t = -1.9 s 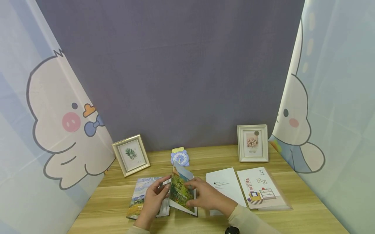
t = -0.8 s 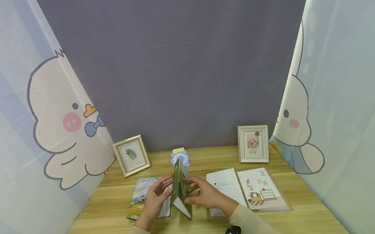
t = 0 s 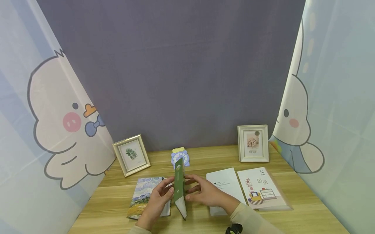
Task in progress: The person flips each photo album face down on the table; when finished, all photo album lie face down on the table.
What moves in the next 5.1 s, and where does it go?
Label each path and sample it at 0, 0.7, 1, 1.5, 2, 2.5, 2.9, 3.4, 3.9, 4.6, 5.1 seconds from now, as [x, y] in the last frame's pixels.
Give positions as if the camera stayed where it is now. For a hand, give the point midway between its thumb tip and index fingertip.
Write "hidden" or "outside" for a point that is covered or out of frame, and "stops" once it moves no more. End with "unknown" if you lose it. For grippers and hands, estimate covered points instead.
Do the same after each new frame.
green album with coastal meadow painting cover: [180, 190] [185, 189] [188, 189] [192, 190] [193, 191] [194, 191] [194, 191] [194, 192] [193, 193] [190, 193] [190, 193]
left hand: [172, 187] [177, 191] [180, 193] [183, 196] [185, 199] [185, 201] [185, 201] [185, 201] [185, 204] stops
right hand: [183, 190] [190, 186] [192, 186] [198, 186] [202, 189] [204, 189] [205, 189] [206, 192] [205, 194] [202, 198] [201, 199]

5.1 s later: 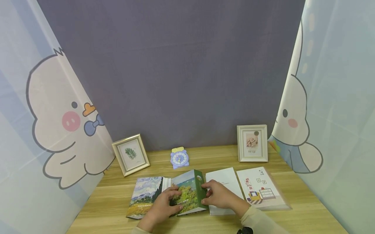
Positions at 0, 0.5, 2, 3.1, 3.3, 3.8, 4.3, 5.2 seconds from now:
left hand: [182, 205] [183, 205] [177, 198] [145, 191] [140, 191] [132, 190] [131, 192] [131, 195]
right hand: [200, 199] [200, 203] [193, 195] [177, 195] [175, 196] [169, 199] [165, 203] [158, 211]

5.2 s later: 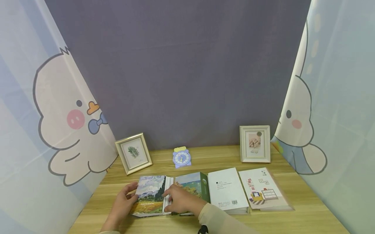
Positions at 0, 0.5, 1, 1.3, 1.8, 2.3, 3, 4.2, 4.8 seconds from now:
album with wheat field and cypress painting cover: [152, 196] [152, 194] [152, 191] [152, 191] [153, 190] [155, 190] [155, 190] [158, 191] [159, 190]
left hand: [134, 193] [134, 189] [131, 184] [133, 186] [138, 187] [143, 187] [146, 191] [150, 194] [149, 196]
right hand: [160, 209] [161, 210] [159, 207] [157, 206] [156, 203] [156, 197] [156, 190] [160, 187] [165, 185]

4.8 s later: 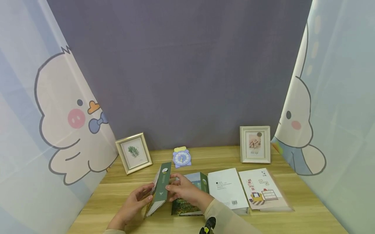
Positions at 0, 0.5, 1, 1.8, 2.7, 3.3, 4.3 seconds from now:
album with wheat field and cypress painting cover: [159, 190] [159, 191] [158, 192] [155, 193] [151, 193] stops
right hand: [165, 185] [165, 188] [168, 191] [167, 193] [161, 198] [161, 202] [166, 199]

